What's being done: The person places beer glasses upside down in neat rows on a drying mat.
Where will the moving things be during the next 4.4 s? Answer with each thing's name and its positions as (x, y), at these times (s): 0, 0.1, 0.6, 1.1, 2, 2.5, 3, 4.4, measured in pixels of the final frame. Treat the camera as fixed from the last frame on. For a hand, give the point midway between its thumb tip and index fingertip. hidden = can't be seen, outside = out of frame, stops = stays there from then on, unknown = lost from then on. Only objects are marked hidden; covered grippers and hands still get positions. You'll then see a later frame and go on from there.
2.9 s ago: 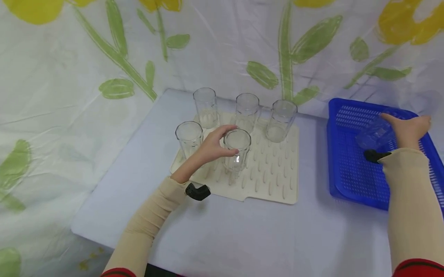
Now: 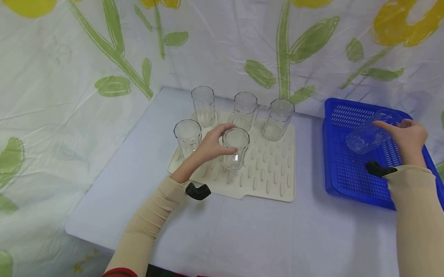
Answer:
clear beer glass with handle: (370, 132) (371, 132) (375, 132) (372, 130) (357, 133) (337, 142) (320, 152) (288, 165)
right hand: (392, 121) (393, 121) (399, 117) (398, 114) (382, 117) (356, 130) (334, 142) (304, 155)

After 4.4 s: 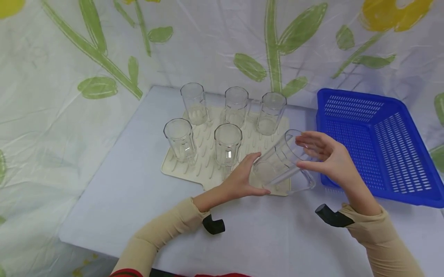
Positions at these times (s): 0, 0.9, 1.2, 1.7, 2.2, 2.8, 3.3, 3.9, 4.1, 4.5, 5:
clear beer glass with handle: (281, 160) (279, 159) (280, 158) (278, 159) (270, 158) (267, 163) (271, 166) (275, 168) (276, 167) (278, 167) (274, 158)
left hand: (263, 172) (257, 170) (251, 164) (246, 154) (247, 145) (260, 152) (268, 159) (277, 163) (278, 162) (280, 161) (277, 152)
right hand: (296, 149) (302, 150) (306, 154) (296, 161) (285, 169) (273, 179) (266, 175) (270, 175) (270, 174) (270, 174) (268, 164)

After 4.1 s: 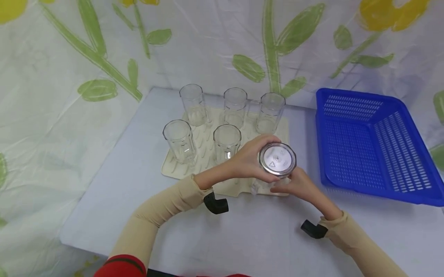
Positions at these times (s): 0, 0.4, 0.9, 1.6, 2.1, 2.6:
clear beer glass with handle: (275, 167) (277, 167) (273, 158) (269, 149) stops
left hand: (277, 162) (279, 161) (276, 152) (271, 138) stops
right hand: (269, 174) (269, 174) (268, 164) (275, 159) (280, 160) (287, 163)

